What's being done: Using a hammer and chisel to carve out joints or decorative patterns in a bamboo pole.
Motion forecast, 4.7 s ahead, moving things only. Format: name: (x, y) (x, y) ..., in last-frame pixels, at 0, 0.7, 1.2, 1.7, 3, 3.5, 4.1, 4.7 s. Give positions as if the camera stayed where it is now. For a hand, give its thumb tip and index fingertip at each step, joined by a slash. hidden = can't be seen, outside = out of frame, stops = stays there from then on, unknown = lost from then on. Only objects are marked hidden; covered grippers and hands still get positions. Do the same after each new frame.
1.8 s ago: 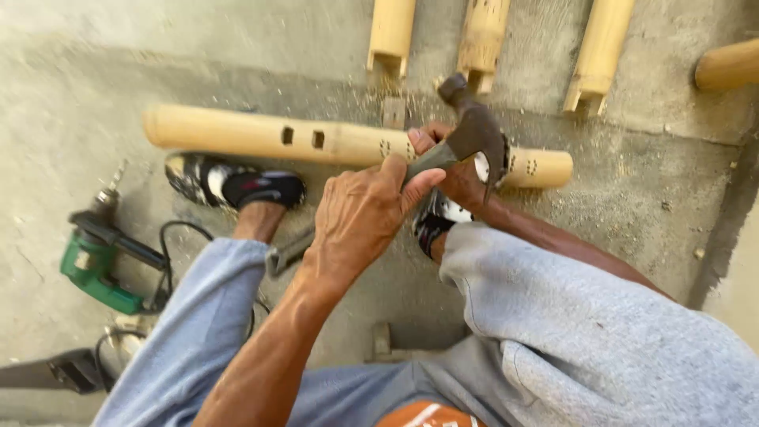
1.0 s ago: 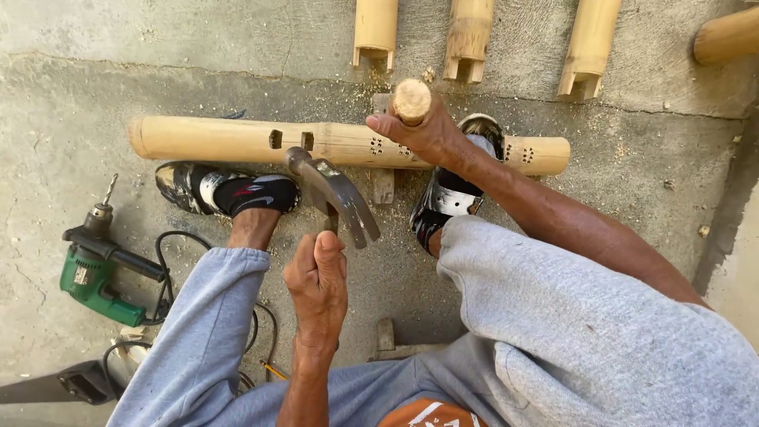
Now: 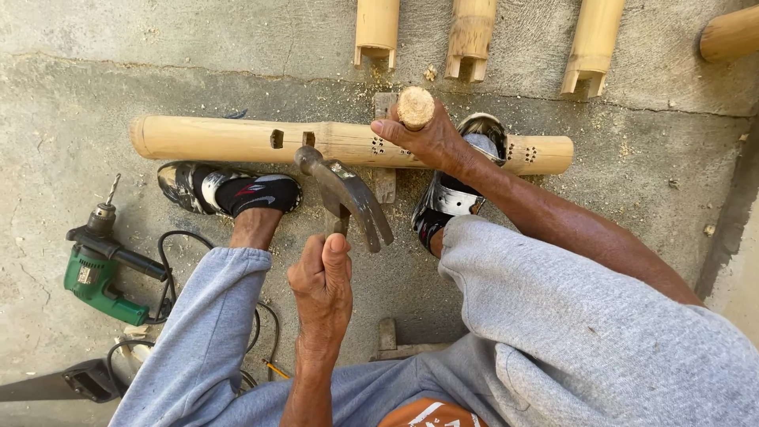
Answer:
claw hammer: (338, 216) (342, 215) (380, 204) (408, 190) (345, 205) (410, 165) (347, 198) (337, 215)
wooden-handled chisel: (415, 110) (415, 113) (432, 131) hidden (399, 110) (411, 115) (426, 120) (403, 114)
left hand: (336, 240)/(341, 260) (340, 238)/(342, 265) (382, 229)/(368, 221) (414, 222)/(378, 226) (342, 230)/(349, 253) (414, 185)/(390, 201) (349, 226)/(351, 250) (331, 239)/(349, 260)
right hand: (376, 127)/(399, 137) (376, 128)/(398, 138) (387, 150)/(381, 134) (385, 164)/(407, 153) (369, 134)/(382, 127) (380, 155)/(397, 150) (390, 141)/(412, 148) (369, 133)/(388, 135)

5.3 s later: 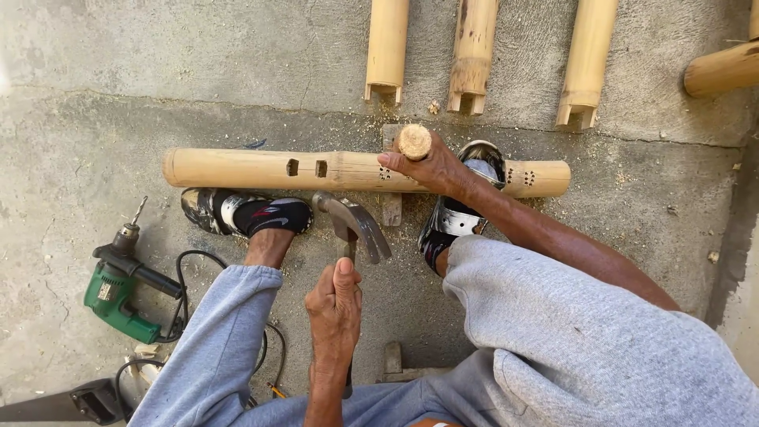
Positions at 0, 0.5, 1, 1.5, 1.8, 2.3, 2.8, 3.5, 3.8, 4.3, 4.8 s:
claw hammer: (349, 243) (361, 222) (398, 199) (404, 199) (409, 207) (417, 206) (380, 204) (338, 233) (344, 224) (400, 195) (335, 234)
wooden-handled chisel: (414, 144) (410, 155) hidden hidden hidden hidden (428, 170) (437, 138) (439, 147) (425, 123) (409, 94)
left hand: (345, 265)/(359, 286) (359, 246)/(361, 273) (399, 221)/(384, 249) (406, 219)/(386, 243) (412, 226)/(390, 243) (421, 228)/(395, 248) (379, 227)/(382, 251) (335, 257)/(355, 275) (342, 249)/(357, 271) (399, 222)/(381, 241) (333, 258)/(349, 274)
right hand: (382, 162)/(396, 163) (381, 168)/(397, 170) (381, 176)/(397, 179) (384, 180)/(396, 172) (385, 194)/(418, 196) (389, 200)/(410, 192) (399, 173)/(403, 177) (396, 153)/(419, 164) (398, 159)/(416, 172) (412, 167)/(424, 172) (386, 117)/(391, 105)

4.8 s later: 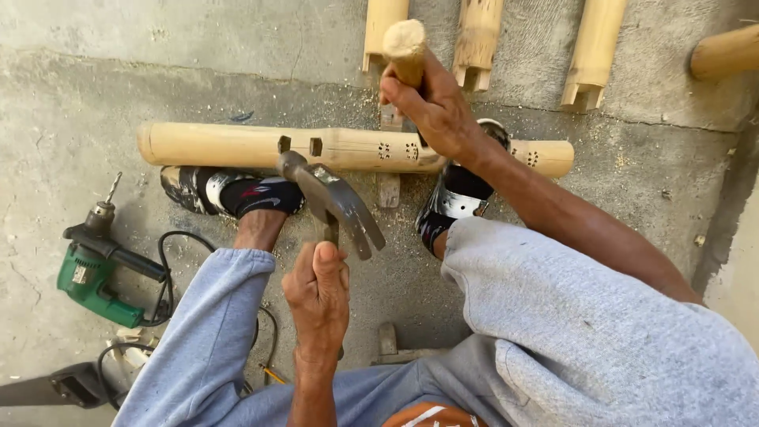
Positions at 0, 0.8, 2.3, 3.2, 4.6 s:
claw hammer: (330, 223) (318, 226) (352, 175) (300, 234) (351, 174)
wooden-handled chisel: (409, 69) (386, 114) hidden (385, 115) hidden
left hand: (328, 250)/(344, 265) (315, 250)/(337, 263) (357, 203)/(350, 232) (295, 247)/(327, 266) (348, 200)/(343, 223)
right hand: (384, 94)/(389, 80) (356, 136)/(379, 140) (357, 172)/(361, 159) (356, 139)/(378, 141) (360, 160)/(363, 147)

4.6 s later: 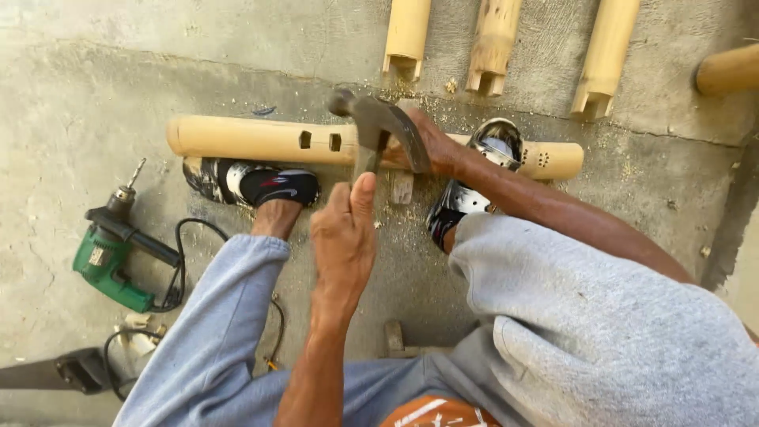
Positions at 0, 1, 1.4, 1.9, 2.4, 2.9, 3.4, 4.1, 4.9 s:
claw hammer: (368, 157) (336, 203) (344, 192) (315, 217) (322, 214) (328, 194) (413, 144) (381, 178) (331, 208)
wooden-handled chisel: hidden (379, 141) (392, 121) (411, 91) (408, 103) (410, 106) (376, 120) (338, 135) (414, 94)
left hand: (364, 180)/(357, 205) (366, 211)/(366, 220) (346, 211)/(364, 235) (312, 229)/(341, 253) (320, 227)/(347, 249) (326, 213)/(351, 235) (410, 168)/(388, 196) (388, 201)/(385, 221) (328, 228)/(351, 246)
right hand: (374, 149)/(377, 138) (370, 159)/(378, 159) (360, 157)/(371, 161) (376, 109)/(394, 105) (377, 122)/(392, 120) (380, 123)/(393, 121) (398, 129)/(399, 116) (379, 157)/(367, 138) (383, 109)/(402, 115)

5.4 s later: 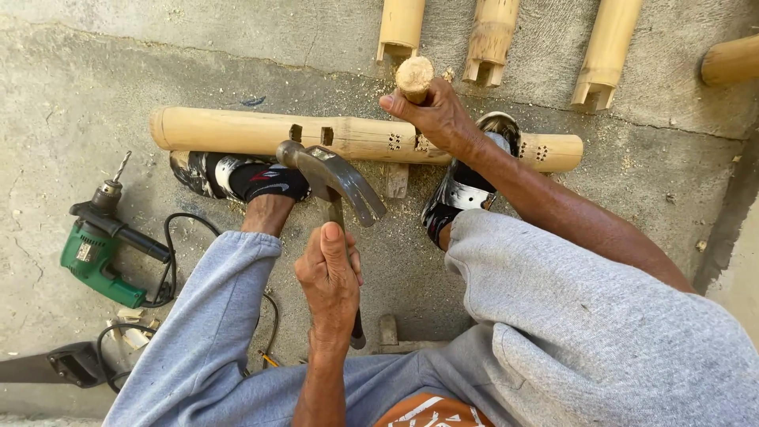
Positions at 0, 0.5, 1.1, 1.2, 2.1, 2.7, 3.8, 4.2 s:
claw hammer: (333, 206) (398, 133) (354, 174) (342, 191) (341, 199) (345, 199) (393, 189) (355, 219)
wooden-handled chisel: (415, 88) (437, 82) (462, 77) (447, 87) (469, 102) (471, 106) (477, 89) (508, 85)
left hand: (332, 232)/(354, 248) (392, 162)/(381, 189) (352, 199)/(358, 228) (339, 208)/(351, 232) (337, 216)/(354, 240) (342, 218)/(358, 242) (387, 218)/(382, 242) (351, 235)/(362, 260)
right hand: (385, 106)/(400, 113) (393, 112)/(391, 96) (434, 70)/(444, 83) (416, 75)/(430, 87) (442, 86)/(452, 100) (441, 96)/(447, 110) (466, 70)/(467, 91) (516, 55)/(514, 78)

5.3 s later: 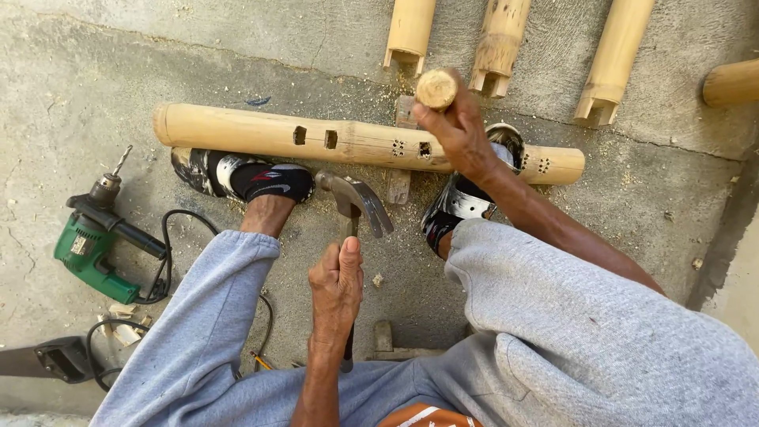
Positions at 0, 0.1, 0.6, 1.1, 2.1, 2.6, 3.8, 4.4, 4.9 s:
claw hammer: (353, 228) (353, 226) (351, 225) (354, 223) (375, 220) (369, 209) (420, 161) (358, 207) (358, 219)
wooden-handled chisel: (435, 97) (444, 88) (442, 100) (440, 111) (444, 128) (445, 127) hidden (444, 113) (454, 123)
left hand: (351, 245)/(357, 270) (351, 244)/(358, 269) (350, 244)/(358, 268) (352, 240)/(354, 269) (384, 251)/(369, 245) (374, 238)/(364, 246) (424, 179)/(393, 201) (357, 228)/(358, 256) (355, 240)/(355, 268)
right hand: (419, 105)/(423, 89) (425, 96)/(424, 78) (405, 111)/(418, 121) (400, 119)/(412, 131) (420, 142)/(413, 137) (409, 145)/(416, 140) (402, 145)/(408, 143) (415, 113)/(427, 123) (419, 124)/(427, 137)

